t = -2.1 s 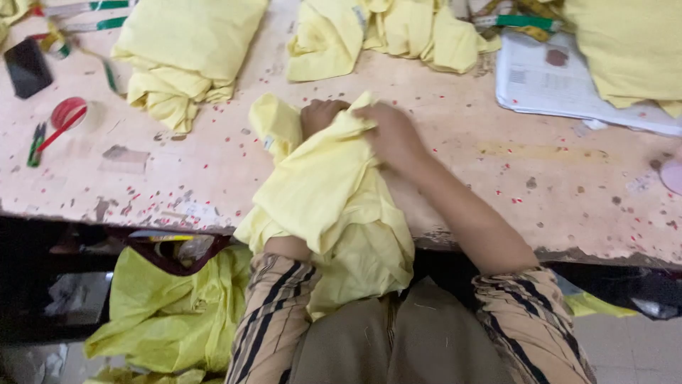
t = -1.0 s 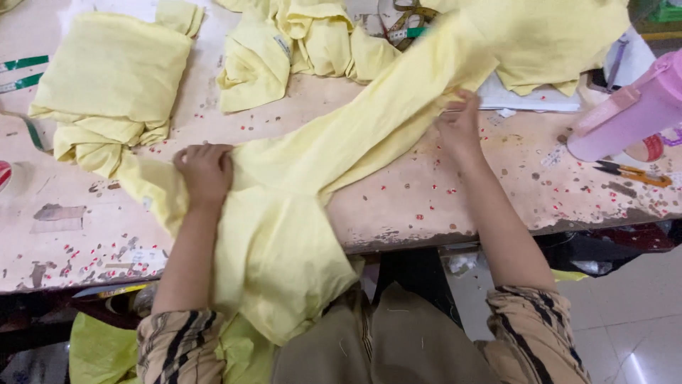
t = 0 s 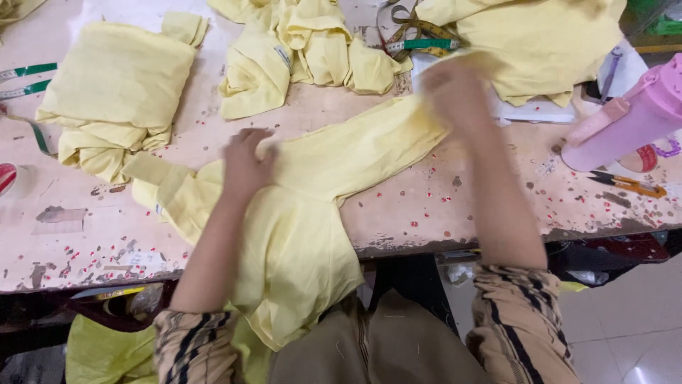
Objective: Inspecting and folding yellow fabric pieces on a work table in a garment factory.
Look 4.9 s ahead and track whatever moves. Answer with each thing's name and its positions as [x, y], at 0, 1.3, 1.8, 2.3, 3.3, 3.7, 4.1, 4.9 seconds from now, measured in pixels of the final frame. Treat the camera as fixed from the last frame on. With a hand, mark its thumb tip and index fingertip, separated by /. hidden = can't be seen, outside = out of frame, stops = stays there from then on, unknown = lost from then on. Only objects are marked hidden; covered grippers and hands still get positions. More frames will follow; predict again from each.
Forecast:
yellow long-sleeved shirt: [293, 208] [293, 209] [286, 207] [293, 215] [294, 215] [299, 196] [302, 187] [264, 187]
left hand: [271, 150]/[273, 133] [302, 153]/[302, 156] [295, 150]/[298, 148] [309, 154]/[287, 133] [287, 150]/[286, 148] [272, 139]/[224, 110] [301, 183]/[314, 163] [372, 172]/[370, 158]
right hand: [443, 96]/[425, 78] [436, 92]/[468, 62] [427, 90]/[434, 68] [335, 134]/[335, 127] [360, 147]/[350, 137] [448, 100]/[450, 98] [524, 88]/[519, 79] [503, 150]/[490, 134]

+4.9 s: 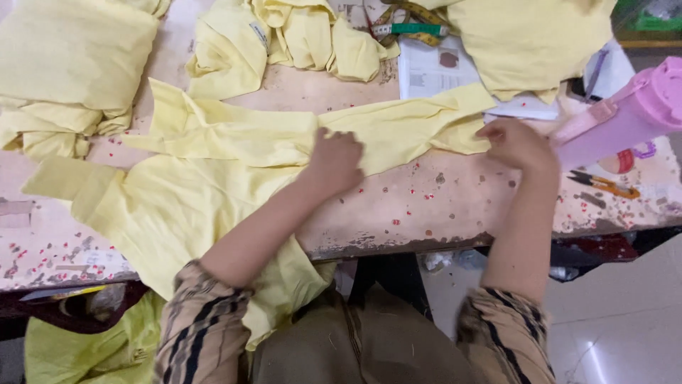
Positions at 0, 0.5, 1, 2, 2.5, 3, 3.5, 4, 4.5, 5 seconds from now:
yellow long-sleeved shirt: [240, 187] [248, 183] [252, 184] [242, 197] [238, 203] [315, 207] [307, 210] [314, 204] [318, 212] [297, 218]
left hand: [357, 172]/[355, 157] [427, 148]/[426, 131] [462, 139]/[464, 135] [369, 221]/[362, 175] [359, 233]/[370, 188] [242, 172]/[225, 132] [260, 104]/[243, 69] [291, 129]/[303, 130] [302, 148]/[303, 148] [295, 152]/[297, 142]
right hand: [492, 155]/[480, 137] [487, 141]/[489, 142] [491, 136]/[489, 137] [497, 116]/[503, 107] [485, 119]/[501, 97] [431, 60]/[416, 62] [282, 166]/[285, 163] [320, 129]/[332, 110] [354, 57]/[399, 22] [323, 127]/[321, 117]

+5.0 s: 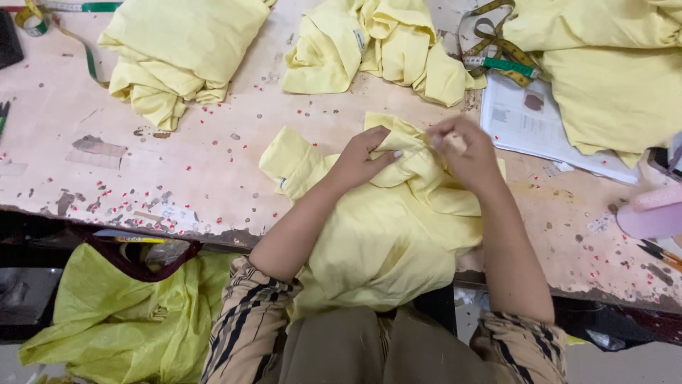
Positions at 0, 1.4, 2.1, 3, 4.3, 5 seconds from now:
yellow long-sleeved shirt: [384, 219] [394, 220] [401, 220] [400, 214] [405, 210] [415, 212]
left hand: [399, 157]/[401, 148] [388, 136]/[361, 92] [418, 172]/[419, 138] [397, 142]/[385, 107] [391, 141]/[399, 154] [395, 151]/[408, 134]
right hand: [433, 139]/[432, 130] [424, 173]/[425, 168] [433, 152]/[436, 147] [444, 151]/[442, 142] [459, 144]/[478, 139] [483, 194]/[463, 184]

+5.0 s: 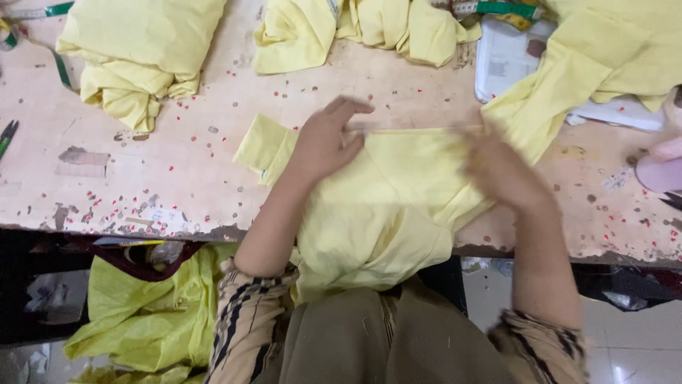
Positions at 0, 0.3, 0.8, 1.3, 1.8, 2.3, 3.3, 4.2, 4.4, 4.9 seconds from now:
yellow long-sleeved shirt: [389, 197] [385, 190] [447, 162] [407, 144] [390, 145] [380, 91] [380, 90] [382, 148] [381, 146] [387, 140]
left hand: [359, 134]/[371, 114] [314, 161]/[326, 139] [383, 260]/[370, 251] [351, 230]/[338, 199] [304, 204]/[287, 190] [297, 189]/[285, 171] [347, 199]/[347, 194] [305, 295]/[315, 278] [285, 168]/[275, 156] [341, 209]/[328, 209]
right hand: [463, 169]/[442, 160] [469, 97]/[468, 104] [529, 143]/[529, 72] [517, 88]/[522, 85] [524, 99]/[521, 90] [526, 93]/[526, 87] [456, 167]/[459, 120] [386, 239]/[378, 241] [384, 236]/[380, 231] [356, 245]/[358, 241]

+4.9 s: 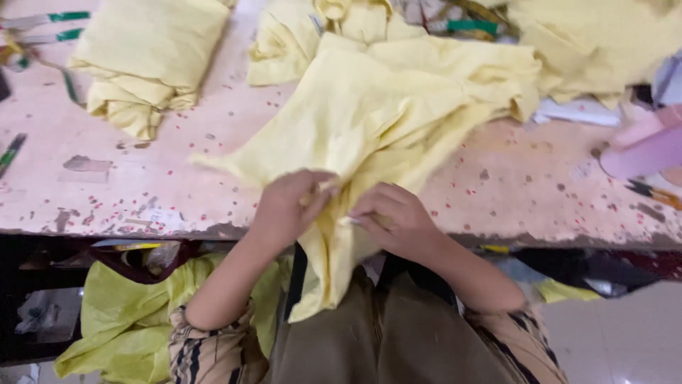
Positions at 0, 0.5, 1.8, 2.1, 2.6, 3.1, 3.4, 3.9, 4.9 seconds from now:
yellow long-sleeved shirt: [373, 128] [361, 161] [386, 123] [382, 116] [308, 146] [337, 150] [302, 164] [311, 184] outside
left hand: [334, 192]/[323, 192] [240, 256]/[233, 252] [249, 169]/[246, 155] [304, 199]/[296, 167] [298, 201]/[275, 157] [339, 199]/[343, 164] [347, 203]/[345, 185] [269, 188]/[233, 172] [375, 138]/[368, 115]
right hand: [348, 222]/[350, 218] [439, 171]/[429, 148] [541, 129]/[603, 115] [580, 83]/[589, 61] [357, 211]/[340, 194] [430, 93]/[456, 62] [326, 181]/[326, 135] [424, 122]/[428, 132] outside

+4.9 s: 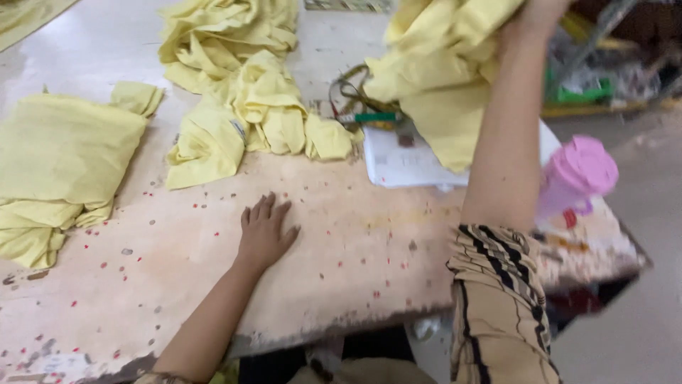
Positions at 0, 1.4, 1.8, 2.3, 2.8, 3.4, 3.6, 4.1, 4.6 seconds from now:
yellow long-sleeved shirt: [453, 37] [402, 62] [402, 62] [402, 62] [402, 62] [402, 62] [402, 62] [402, 62] hidden
yellow long-sleeved shirt: [256, 117] [254, 121] [282, 263] [299, 208] [310, 259] [339, 272] [348, 243] [186, 259] [318, 261]
left hand: [297, 228]/[288, 206] [273, 209]/[253, 182] [239, 219]/[234, 196] [162, 196]/[133, 171] [208, 250]/[174, 238] [263, 288]/[244, 271] [221, 246]/[212, 215] [127, 243]/[107, 211] unknown
right hand: [482, 48]/[514, 46] [289, 169]/[292, 165] [279, 269]/[276, 258] [361, 146]/[400, 83] [340, 319]/[331, 306] [346, 188]/[338, 179] [380, 152]/[359, 138] [274, 253]/[261, 215] [428, 185]/[449, 130]

